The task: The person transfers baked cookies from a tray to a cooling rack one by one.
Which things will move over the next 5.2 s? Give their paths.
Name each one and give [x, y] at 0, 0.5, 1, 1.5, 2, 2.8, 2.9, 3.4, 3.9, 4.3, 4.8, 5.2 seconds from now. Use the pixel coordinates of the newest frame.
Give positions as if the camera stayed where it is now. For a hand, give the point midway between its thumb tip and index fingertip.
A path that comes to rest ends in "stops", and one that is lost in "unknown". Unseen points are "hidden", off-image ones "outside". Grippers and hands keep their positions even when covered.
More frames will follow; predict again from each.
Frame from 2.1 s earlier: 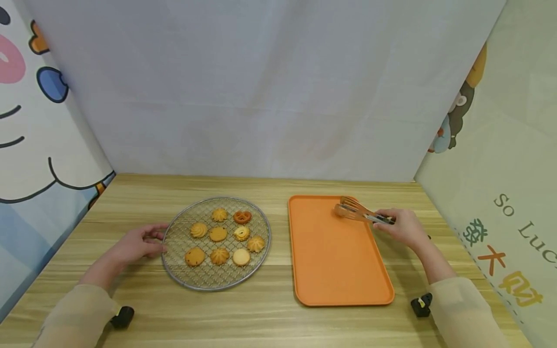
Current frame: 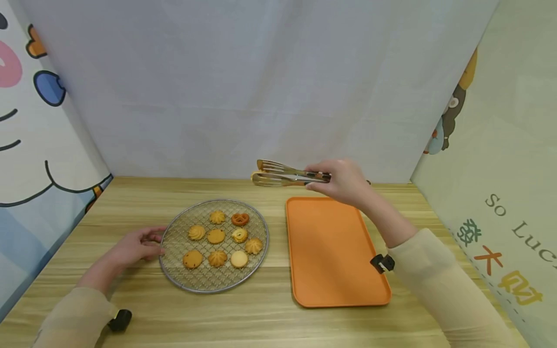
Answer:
metal tongs: [292, 176] [262, 176] [237, 186] [227, 201] [220, 211] [218, 214] [218, 215] [220, 206] [239, 198] [261, 191] [291, 187] [335, 190]
golden swirl cookie: [259, 174] [230, 173] [208, 185] [201, 199] [198, 209] [196, 217] stops
right hand: [300, 180] [272, 179] [248, 188] [236, 200] [229, 210] [226, 215] [226, 215] [229, 207] [248, 198] [268, 193] [298, 191] [335, 194]

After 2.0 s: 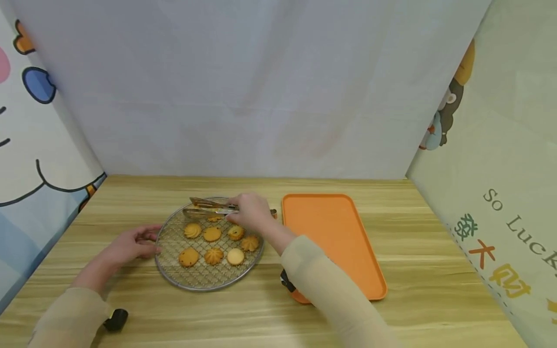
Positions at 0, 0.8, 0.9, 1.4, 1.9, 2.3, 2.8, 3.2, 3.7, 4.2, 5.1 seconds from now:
metal tongs: [217, 209] [214, 213] [214, 214] [217, 204] [236, 195] [257, 189] [288, 184] [333, 187] [387, 198] [400, 214] hidden
left hand: [167, 232] [167, 232] [167, 232] [167, 232] [167, 233] [167, 233] [167, 233] [167, 234] [154, 229] [144, 223] unknown
right hand: [225, 208] [222, 213] [222, 213] [226, 205] [244, 196] [265, 190] [295, 188] [332, 191] [383, 204] [397, 222] unknown

